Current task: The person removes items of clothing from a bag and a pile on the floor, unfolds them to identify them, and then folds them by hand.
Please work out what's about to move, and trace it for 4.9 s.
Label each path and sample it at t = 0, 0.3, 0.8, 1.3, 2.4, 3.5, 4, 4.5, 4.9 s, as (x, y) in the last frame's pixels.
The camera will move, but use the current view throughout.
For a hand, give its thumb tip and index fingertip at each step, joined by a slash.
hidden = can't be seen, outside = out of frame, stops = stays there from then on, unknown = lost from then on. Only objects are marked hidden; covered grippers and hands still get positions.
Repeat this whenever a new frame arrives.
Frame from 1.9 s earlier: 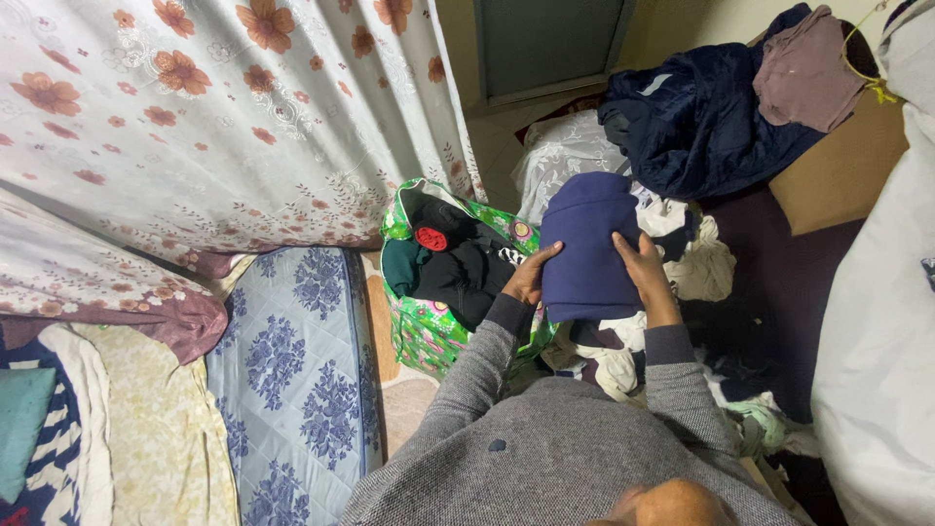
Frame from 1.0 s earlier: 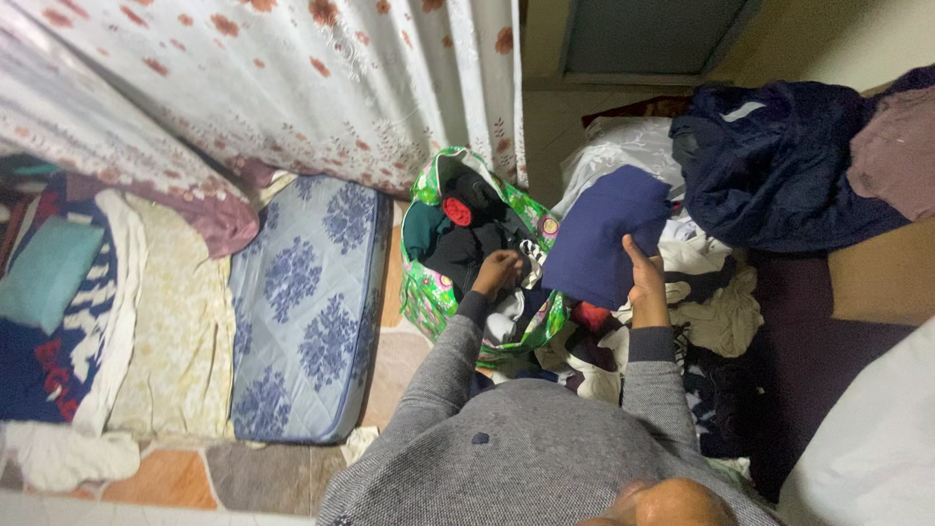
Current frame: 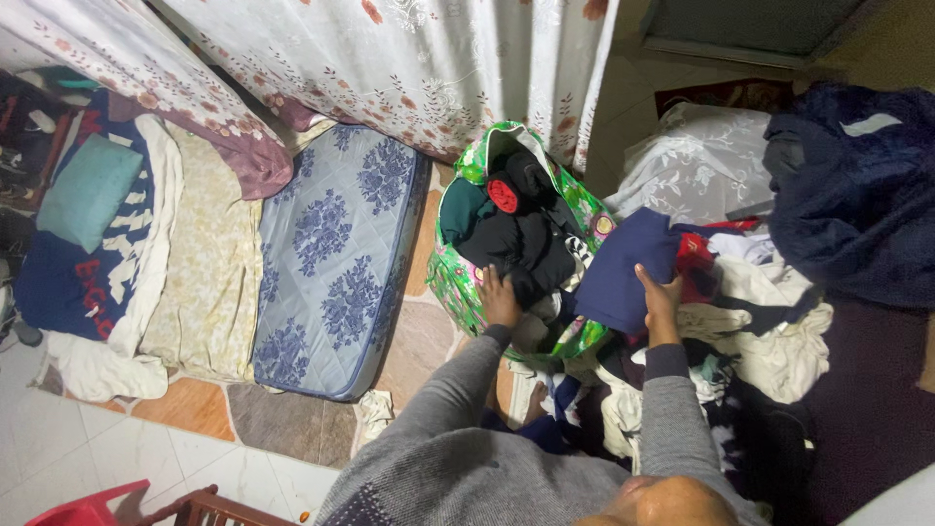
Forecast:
folded navy blue garment: (627, 272) (602, 259) (476, 287) (466, 276) hidden (458, 276) stops
left hand: (509, 296)/(504, 268) (475, 289)/(459, 263) (471, 304)/(465, 311) (471, 311)/(463, 328) (472, 267)/(476, 275) (507, 270)/(460, 252) (504, 266)/(458, 254) (456, 252)/(447, 235) (429, 272)/(412, 271)
right hand: (636, 263)/(666, 255) (605, 248)/(646, 245) (473, 285)/(493, 259) (467, 277)/(469, 277) (556, 245)/(552, 245) (625, 228)/(623, 240) (599, 232)/(588, 234) (496, 231)/(498, 223) (451, 248)/(438, 218)

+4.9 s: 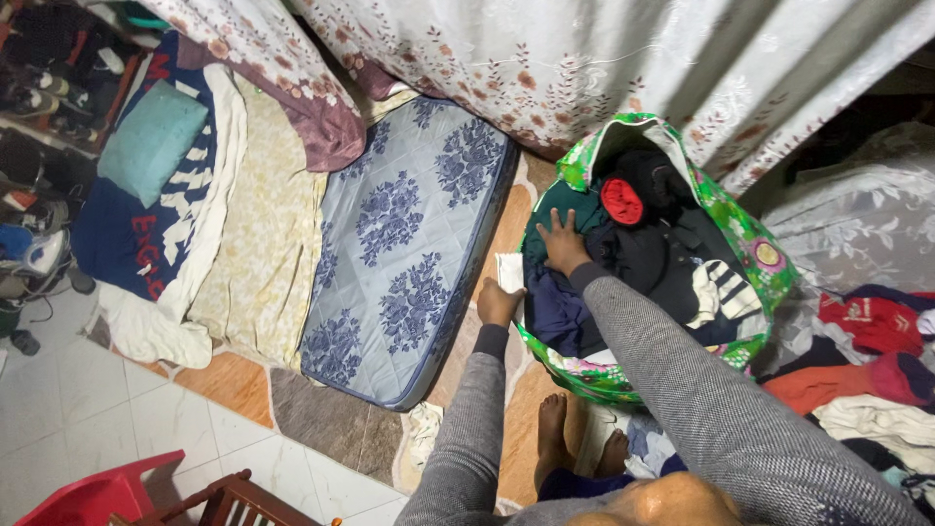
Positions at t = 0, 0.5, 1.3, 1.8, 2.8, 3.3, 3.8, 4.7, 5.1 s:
folded navy blue garment: (558, 313) (558, 313) (558, 313) (580, 349) (581, 328) (587, 347) stops
green floral bag of clothes: (649, 263) (661, 270) (653, 267) (650, 272) (662, 274) (647, 286) (647, 299) stops
left hand: (520, 291)/(498, 286) (529, 255)/(520, 253) (537, 258)/(532, 262) (562, 325)/(525, 316) (576, 361)/(566, 387) (551, 367)/(557, 398) (570, 369)/(580, 397) (663, 479)/(658, 496) (687, 501)/(673, 515)
right hand: (548, 263)/(537, 224) (566, 250)/(564, 201) (557, 234)/(555, 210) (557, 325)/(557, 288) (556, 356)/(553, 347) (563, 405)/(568, 390) (677, 423)/(684, 407) outside outside

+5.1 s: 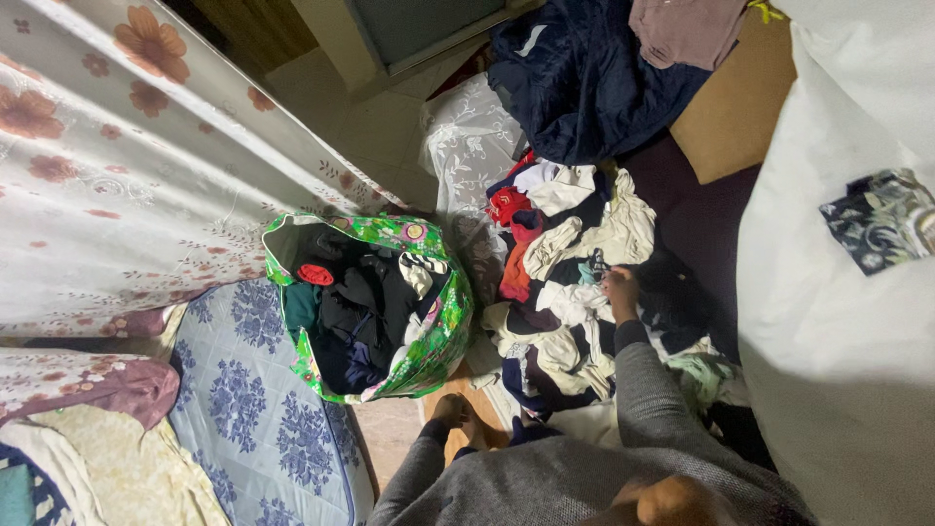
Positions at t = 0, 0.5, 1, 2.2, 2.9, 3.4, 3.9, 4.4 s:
dark gray printed T-shirt: hidden hidden hidden (557, 191) (561, 201) (587, 156) (536, 222) (463, 322)
cream garment: (622, 228) (613, 217) (603, 225) (561, 292) stops
left hand: (471, 391)/(474, 405) (448, 397)/(454, 407) (460, 387)/(464, 394) (466, 383)/(472, 388) (469, 401)/(471, 400) (470, 365)/(476, 370) (477, 305)/(496, 311) (385, 307)/(384, 282)
right hand: (606, 260)/(605, 255) (625, 227)/(639, 217) (578, 240)/(572, 232) (553, 203)/(552, 192) (554, 190)/(559, 188) (605, 121)/(615, 125) (587, 171)/(559, 153) (508, 289)/(493, 291)

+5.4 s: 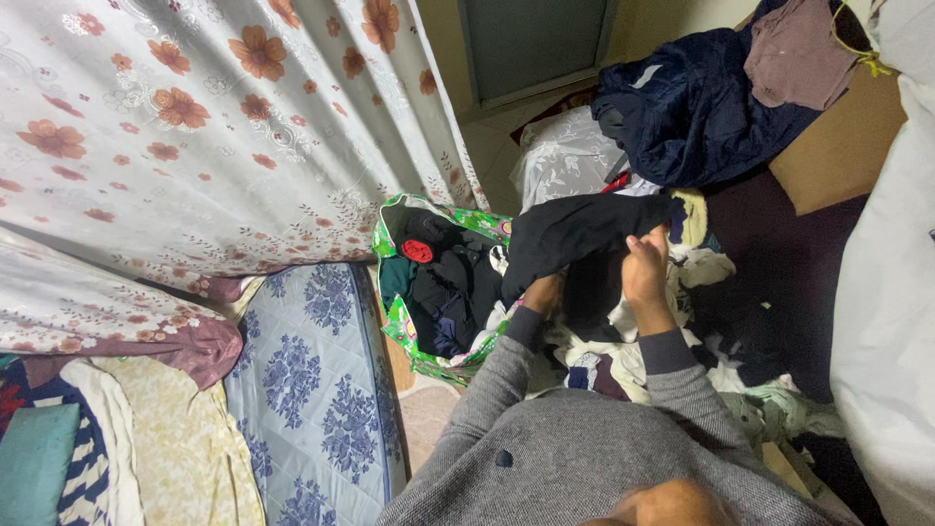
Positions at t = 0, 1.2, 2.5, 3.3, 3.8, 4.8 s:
dark gray printed T-shirt: (581, 245) (573, 244) (565, 268) (603, 234) (612, 249) (658, 235)
left hand: (562, 248)/(562, 227) (599, 239)/(597, 229) (560, 249)/(568, 242) (542, 230)/(561, 224) (464, 198)/(494, 188) (523, 174)/(519, 168)
right hand: (615, 236)/(626, 213) (603, 224)/(611, 208) (613, 246)/(624, 252) (675, 231)/(670, 214) (733, 218)/(741, 202) (855, 180)/(847, 179)

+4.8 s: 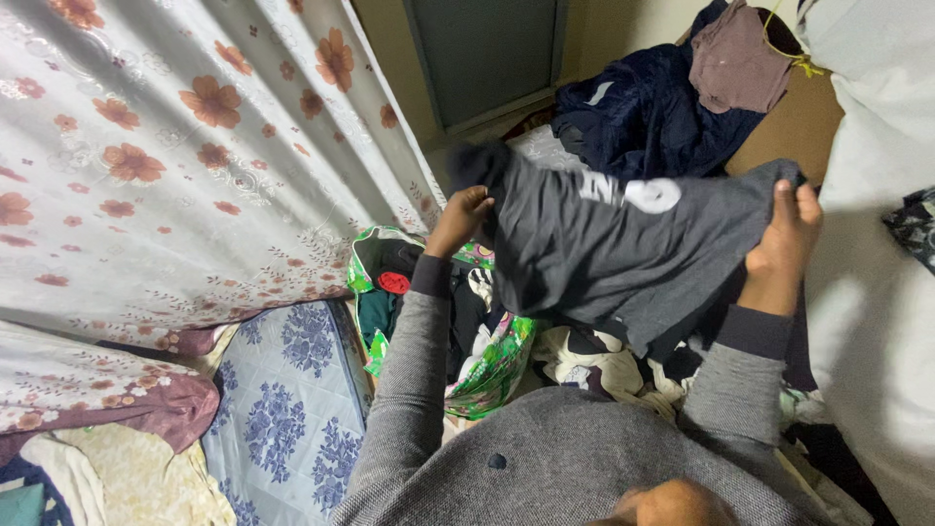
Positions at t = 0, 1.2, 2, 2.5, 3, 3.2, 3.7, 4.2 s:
dark gray printed T-shirt: (621, 245) (576, 249) (617, 272) (627, 299) (610, 291) (619, 284) (626, 289) (650, 284)
left hand: (490, 196)/(486, 191) (425, 196)/(420, 187) (486, 230)/(481, 217) (502, 326)/(518, 323) (481, 252)/(486, 255) (480, 252)/(477, 241) (480, 275)/(490, 275) (499, 297)/(499, 283)
right hand: (790, 182)/(784, 181) (712, 204)/(717, 195) (753, 232)/(767, 220) (738, 234)/(750, 216) (732, 240)/(752, 219) (727, 251)/(745, 225) (775, 245)/(778, 234) (794, 244)/(796, 239)

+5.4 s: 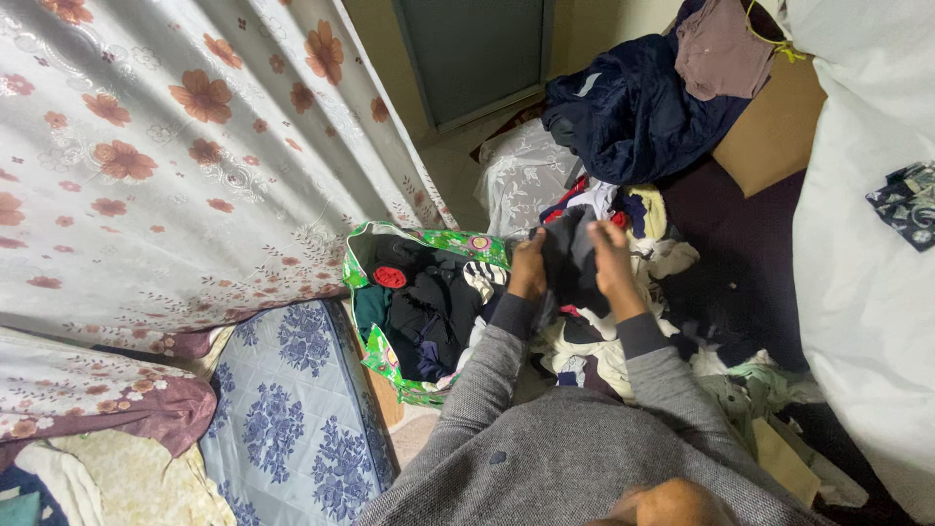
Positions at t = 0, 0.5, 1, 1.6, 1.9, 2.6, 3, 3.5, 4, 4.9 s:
dark gray printed T-shirt: (570, 260) (570, 264) (576, 273) (572, 278) (594, 258) (584, 259) (594, 292) (595, 278) (568, 272) (619, 225)
left hand: (540, 230)/(551, 239) (562, 228)/(567, 218) (584, 247)/(581, 214) (576, 242)/(565, 210) (540, 255)/(535, 238) (551, 246)/(554, 233) (602, 268)/(604, 246) (597, 251)/(591, 238) (570, 218)/(565, 220) (611, 292)/(588, 232)
right hand: (595, 225)/(594, 228) (568, 227)/(566, 224) (586, 225)/(582, 221) (590, 225)/(590, 223) (614, 223)/(616, 218) (658, 209)/(656, 196) (633, 222)/(614, 209) (625, 215)/(594, 199) (599, 247)/(586, 244) (640, 224)/(614, 214)

